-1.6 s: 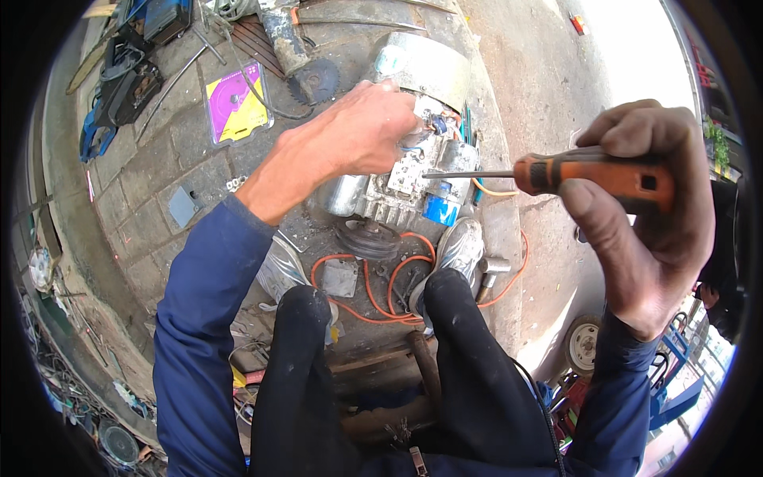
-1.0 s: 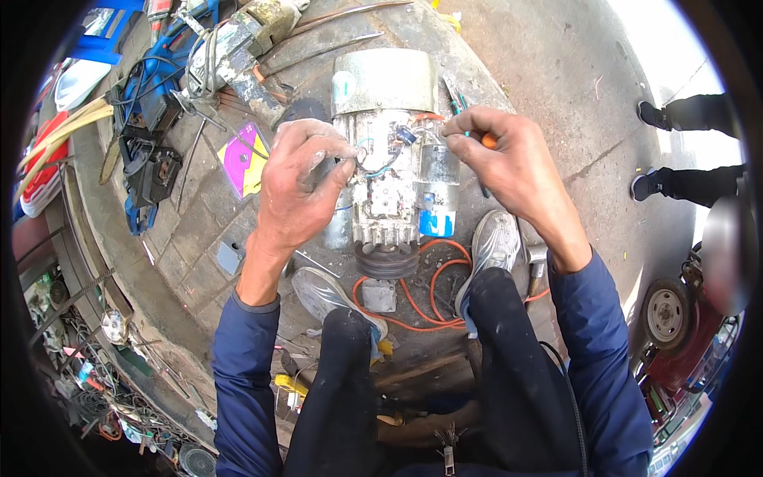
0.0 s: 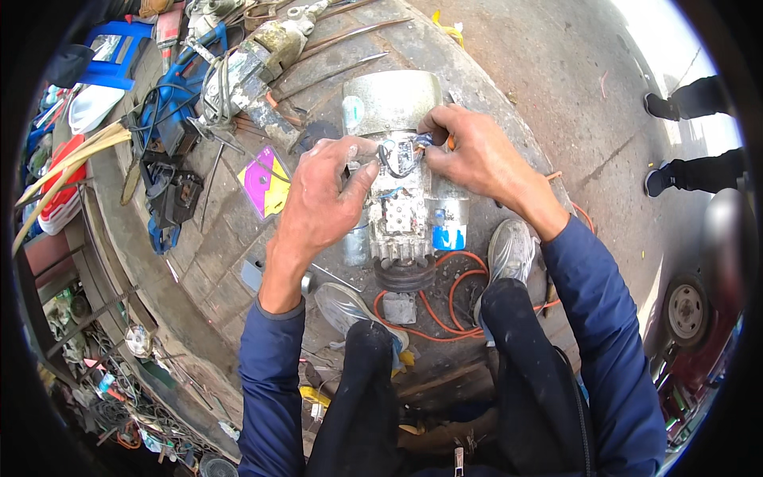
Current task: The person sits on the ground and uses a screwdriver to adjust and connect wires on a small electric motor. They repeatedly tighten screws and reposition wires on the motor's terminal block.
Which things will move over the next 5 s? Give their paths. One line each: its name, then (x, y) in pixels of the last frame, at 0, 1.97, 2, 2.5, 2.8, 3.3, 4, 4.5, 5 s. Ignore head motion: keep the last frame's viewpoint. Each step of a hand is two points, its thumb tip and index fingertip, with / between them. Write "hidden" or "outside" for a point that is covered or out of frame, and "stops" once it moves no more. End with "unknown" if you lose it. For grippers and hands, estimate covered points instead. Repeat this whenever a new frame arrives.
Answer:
orange and black screwdriver: (449, 143) (412, 211) (412, 211) (351, 299) (397, 203) (411, 213) (429, 210) (415, 216) (415, 212)
left hand: (370, 167)/(366, 147) (395, 179)/(388, 165) (395, 179)/(388, 166) (398, 182)/(390, 166) (396, 180)/(387, 164) (389, 216)/(383, 204) (409, 213)/(399, 205) stops
right hand: (432, 153)/(429, 133) (489, 85)/(421, 56) (488, 82)/(420, 55) (289, 296)/(345, 247) (404, 189)/(387, 126) (435, 211)/(397, 177) (455, 185)/(418, 163) (411, 206)/(385, 181) (421, 215)/(389, 178)

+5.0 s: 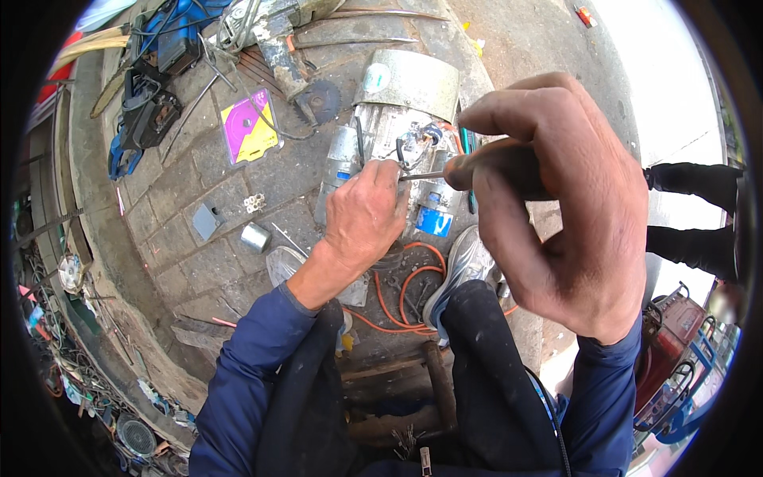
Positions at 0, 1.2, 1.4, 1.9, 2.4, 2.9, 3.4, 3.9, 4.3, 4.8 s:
orange and black screwdriver: (479, 171) (535, 210) (537, 197) (516, 237) (460, 253) (457, 260) (460, 258) (457, 256) (454, 253) hidden
left hand: (400, 192)/(389, 180) (400, 188)/(388, 177) (400, 186)/(385, 175) (396, 222)/(393, 222) (402, 220)/(410, 237) (402, 223)/(418, 239) (400, 221)/(423, 238) (411, 223)/(419, 238) (396, 226)/(405, 237) (355, 194)/(365, 200)
right hand: (478, 176)/(472, 133) (530, 285)/(524, 174) (671, 250)/(649, 173) (473, 221)/(472, 215) (424, 239)/(426, 232) (425, 241)/(425, 232) (425, 245)/(423, 235) (429, 240)/(434, 235) (420, 240)/(421, 231) (408, 163)/(404, 137)

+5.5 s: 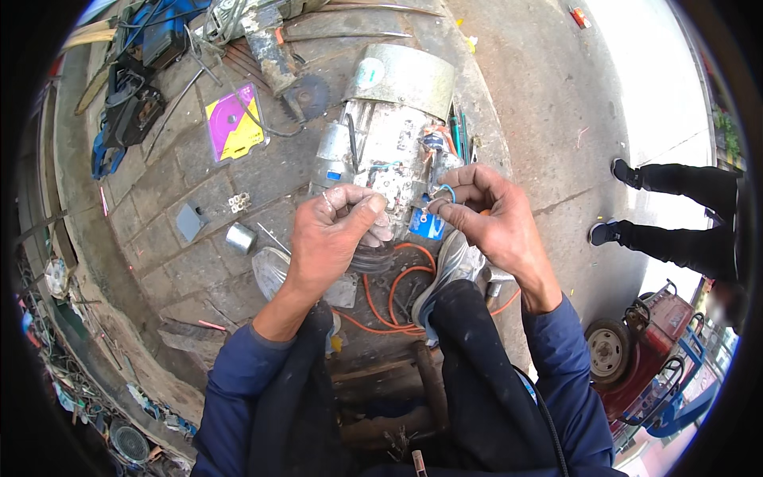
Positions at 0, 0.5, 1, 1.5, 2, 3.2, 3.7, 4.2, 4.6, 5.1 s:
short dark jumper wire: (447, 191) (428, 205) (421, 200) hidden hidden hidden hidden hidden hidden hidden
left hand: (377, 199)/(380, 202) (400, 204)/(399, 207) (402, 205)/(403, 209) (401, 203)/(400, 208) (401, 206)/(399, 210) (394, 199)/(398, 198) (401, 206)/(402, 196) (403, 212)/(406, 204) (406, 212)/(409, 196) (391, 162)/(391, 144)
right hand: (444, 203)/(443, 180) (436, 205)/(434, 204) (426, 197)/(427, 196) (422, 204)/(423, 200) (418, 205)/(418, 199) (415, 208)/(416, 201) (420, 210)/(427, 201) (430, 213)/(432, 202) (431, 206)/(440, 201) (431, 191)/(439, 191)

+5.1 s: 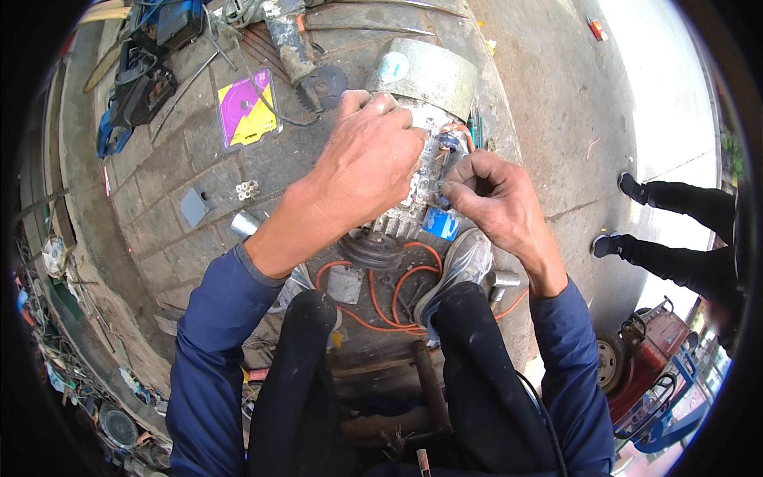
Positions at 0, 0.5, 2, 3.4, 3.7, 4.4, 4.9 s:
left hand: (411, 159)/(412, 141) (415, 167)/(417, 150) (409, 173)/(416, 156) (405, 161)/(403, 153) (409, 160)/(405, 150) (412, 152)/(410, 143) (412, 171)/(422, 143)
right hand: (450, 192)/(458, 193) (443, 188)/(449, 185) (433, 184)/(441, 182) (429, 170)/(438, 160) stops

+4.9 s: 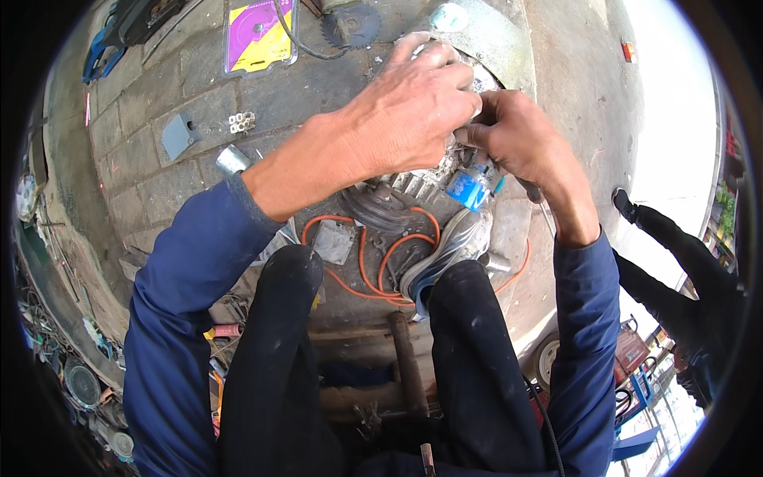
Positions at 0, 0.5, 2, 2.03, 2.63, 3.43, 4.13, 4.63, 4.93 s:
orange and black screwdriver: (533, 191) (530, 193) (607, 158) (606, 158) (605, 141) (636, 144) (529, 196) hidden hidden
left hand: (444, 130)/(465, 102) (440, 130)/(460, 101) (436, 132)/(457, 110) (435, 132)/(457, 110) (434, 133)/(451, 114) (438, 131)/(454, 114) (437, 132)/(451, 111) (430, 131)/(453, 100) (427, 130)/(450, 97)

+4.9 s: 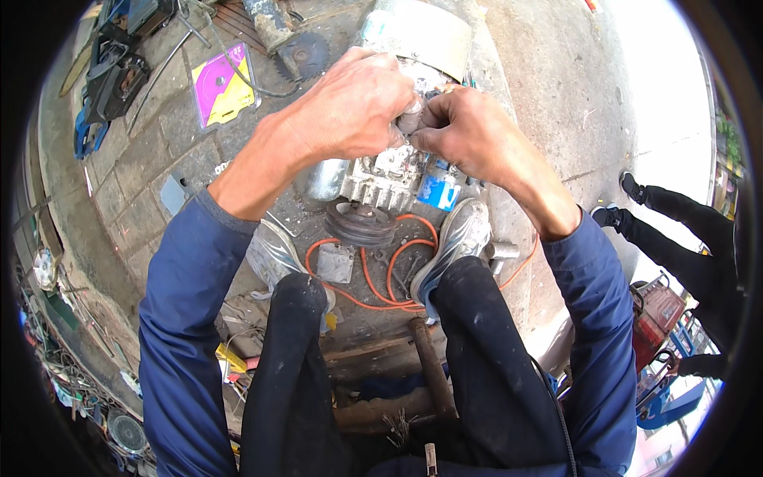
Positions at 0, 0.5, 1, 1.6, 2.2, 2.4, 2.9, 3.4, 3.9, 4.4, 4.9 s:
orange and black screwdriver: hidden hidden hidden hidden hidden hidden hidden hidden (514, 167) (584, 136) (622, 168)
left hand: (388, 140)/(402, 102) (394, 133)/(394, 104) (391, 117)/(391, 103) (403, 121)/(389, 104) (390, 128)/(395, 109) (390, 124)/(400, 98) (387, 150)/(394, 139) (387, 146)/(392, 139) (384, 145)/(392, 137) (392, 143)/(396, 134) (387, 146)/(392, 139)
right hand: (423, 139)/(434, 137) (428, 137)/(436, 139) (426, 139)/(431, 133) (421, 139)/(436, 135) (424, 140)/(436, 135) (424, 139)/(436, 135) (421, 139)/(431, 132) (422, 138)/(431, 136) (438, 91)/(446, 100) unknown

